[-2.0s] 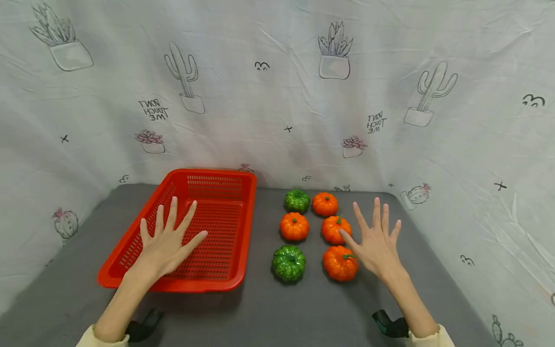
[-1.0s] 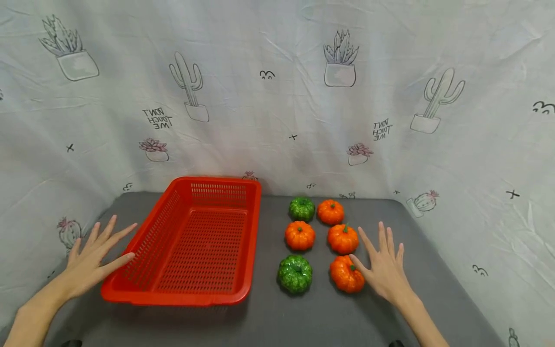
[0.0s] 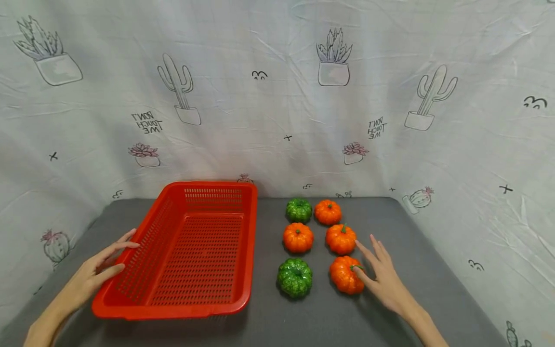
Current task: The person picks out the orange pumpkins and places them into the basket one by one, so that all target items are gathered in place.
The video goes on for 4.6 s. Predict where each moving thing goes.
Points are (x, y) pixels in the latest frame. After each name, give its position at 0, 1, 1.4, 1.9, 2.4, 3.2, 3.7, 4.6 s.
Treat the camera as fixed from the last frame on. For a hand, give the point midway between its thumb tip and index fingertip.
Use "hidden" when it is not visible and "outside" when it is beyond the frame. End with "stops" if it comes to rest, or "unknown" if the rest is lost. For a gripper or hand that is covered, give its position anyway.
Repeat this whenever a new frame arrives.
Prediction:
large orange pumpkin: (347, 275) (347, 275) (347, 275) (346, 274) (355, 259) (324, 221) (301, 210) (264, 193)
right hand: (352, 258) (359, 262) (356, 266) (345, 272) (349, 254) (313, 215) (290, 204) (252, 186)

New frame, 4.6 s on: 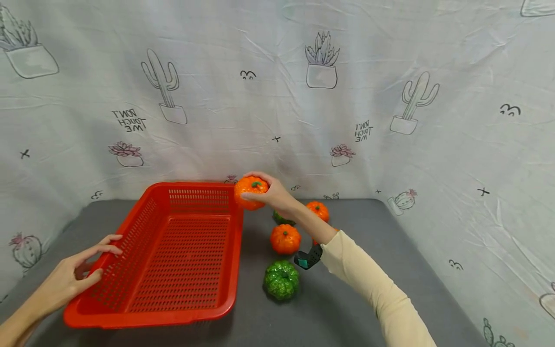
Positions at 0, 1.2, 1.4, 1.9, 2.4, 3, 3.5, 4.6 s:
large orange pumpkin: (251, 193) (190, 192) (180, 198) (165, 198) (158, 208) (174, 215) (176, 221) (173, 223)
right hand: (240, 186) (176, 187) (167, 194) (152, 193) (141, 207) (160, 212) (162, 217) (159, 220)

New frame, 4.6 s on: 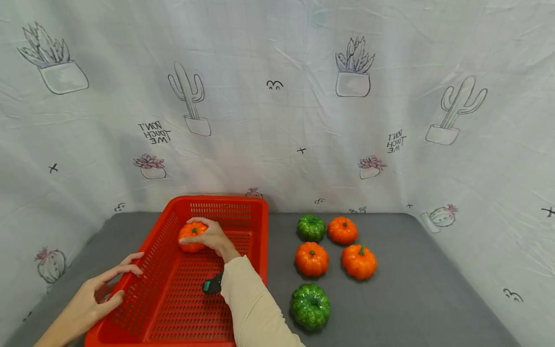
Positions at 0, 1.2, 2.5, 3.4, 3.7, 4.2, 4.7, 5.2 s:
right hand: (179, 233) (180, 234) (182, 233) (182, 235) (183, 234) (185, 224) (200, 175) (273, 195)

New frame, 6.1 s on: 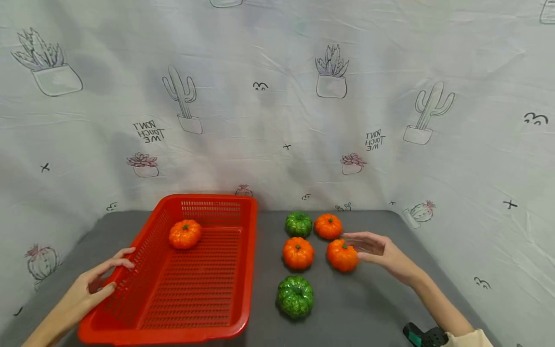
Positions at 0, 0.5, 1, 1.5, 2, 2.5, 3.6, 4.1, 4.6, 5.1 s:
orange pumpkin with long stem: (343, 254) (343, 254) (343, 254) (340, 254) (339, 256) (347, 252) (342, 233) (326, 227) (301, 218) (278, 211)
right hand: (353, 248) (375, 256) (354, 253) (335, 250) (331, 253) (337, 249) (330, 228) (313, 222) (289, 212) (264, 204)

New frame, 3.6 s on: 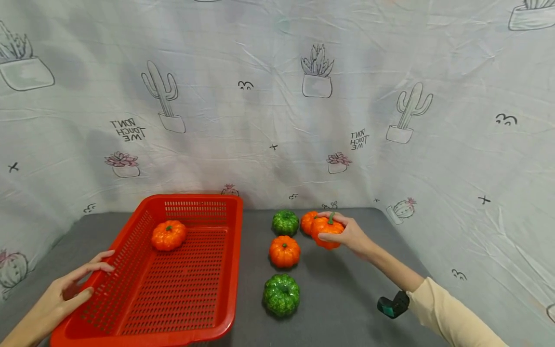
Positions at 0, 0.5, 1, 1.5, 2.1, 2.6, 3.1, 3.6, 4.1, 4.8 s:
orange pumpkin with long stem: (328, 231) (312, 226) (287, 217) (263, 210) (237, 208) (223, 209) (209, 212) (203, 219) (202, 225) (206, 230)
right hand: (316, 227) (299, 221) (275, 211) (250, 204) (223, 203) (209, 205) (196, 212) (193, 221) (194, 230) (195, 236)

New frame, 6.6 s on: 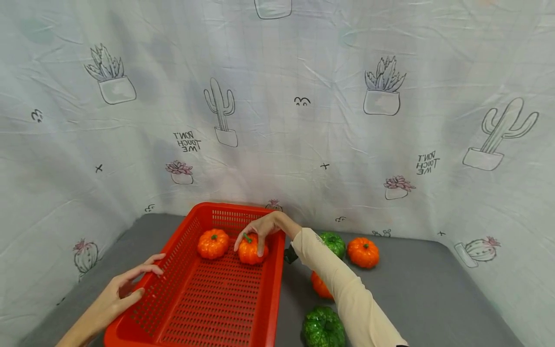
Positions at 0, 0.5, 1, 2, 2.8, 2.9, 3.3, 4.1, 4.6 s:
right hand: (243, 256) (243, 255) (244, 255) (244, 254) (245, 249) (245, 247) (248, 229) (312, 205) (351, 239)

